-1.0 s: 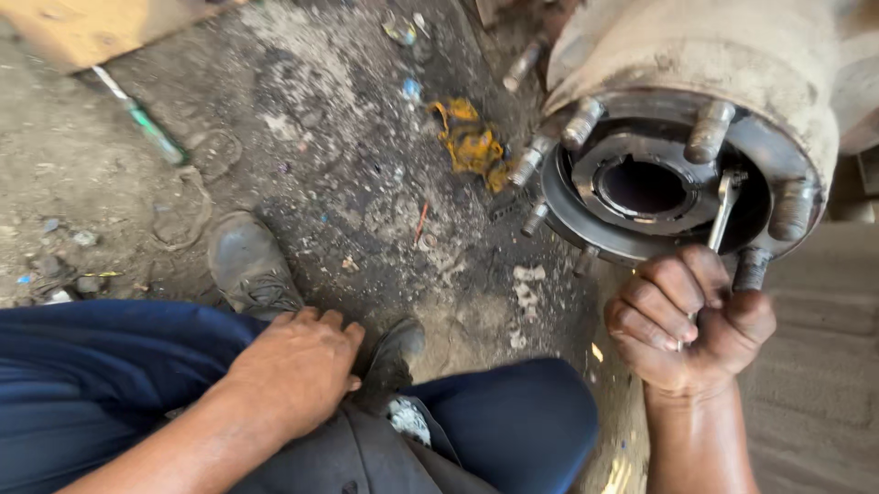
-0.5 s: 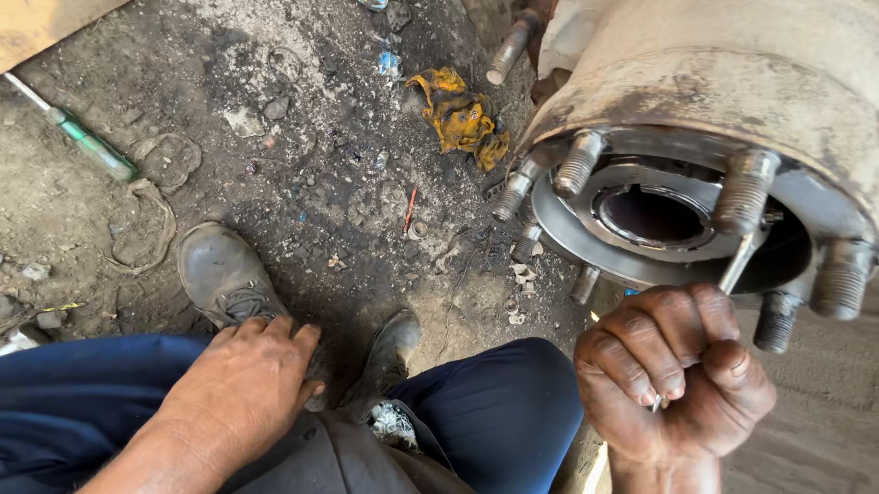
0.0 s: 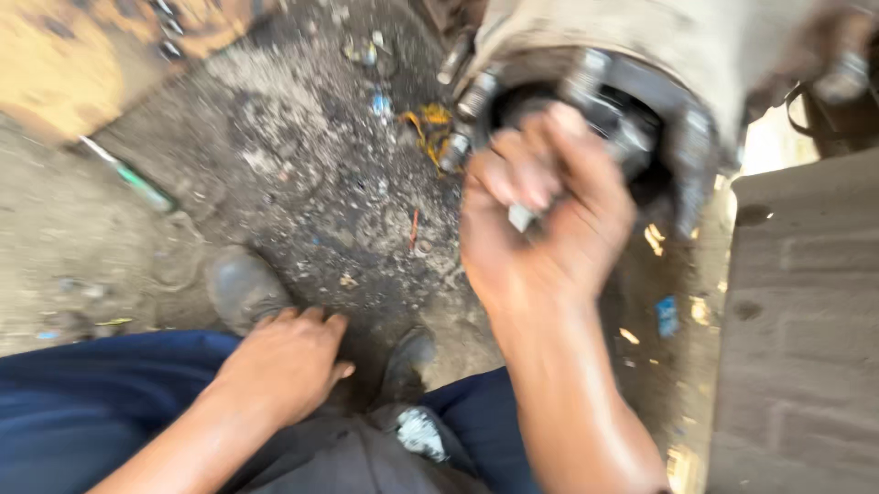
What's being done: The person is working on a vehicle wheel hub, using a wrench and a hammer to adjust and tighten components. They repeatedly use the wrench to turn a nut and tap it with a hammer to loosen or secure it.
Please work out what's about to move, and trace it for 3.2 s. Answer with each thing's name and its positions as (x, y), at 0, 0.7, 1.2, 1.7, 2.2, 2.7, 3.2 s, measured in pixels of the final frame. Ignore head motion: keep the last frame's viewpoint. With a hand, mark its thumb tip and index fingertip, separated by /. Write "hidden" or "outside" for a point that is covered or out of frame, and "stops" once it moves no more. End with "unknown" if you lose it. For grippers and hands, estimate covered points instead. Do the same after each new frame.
small silver wrench: (529, 209) (244, 275) hidden hidden hidden hidden hidden
left hand: (347, 369)/(334, 328) (206, 333)/(240, 319) outside/(23, 215) (234, 298)/(206, 281) (250, 297)/(222, 284) (287, 305)/(259, 285) (270, 319)/(248, 292)
right hand: (579, 119)/(579, 167) (339, 312)/(275, 312) (377, 336)/(365, 316) (366, 360)/(368, 330) (415, 286)/(412, 254) (429, 298)/(436, 265) (451, 356)/(449, 320)

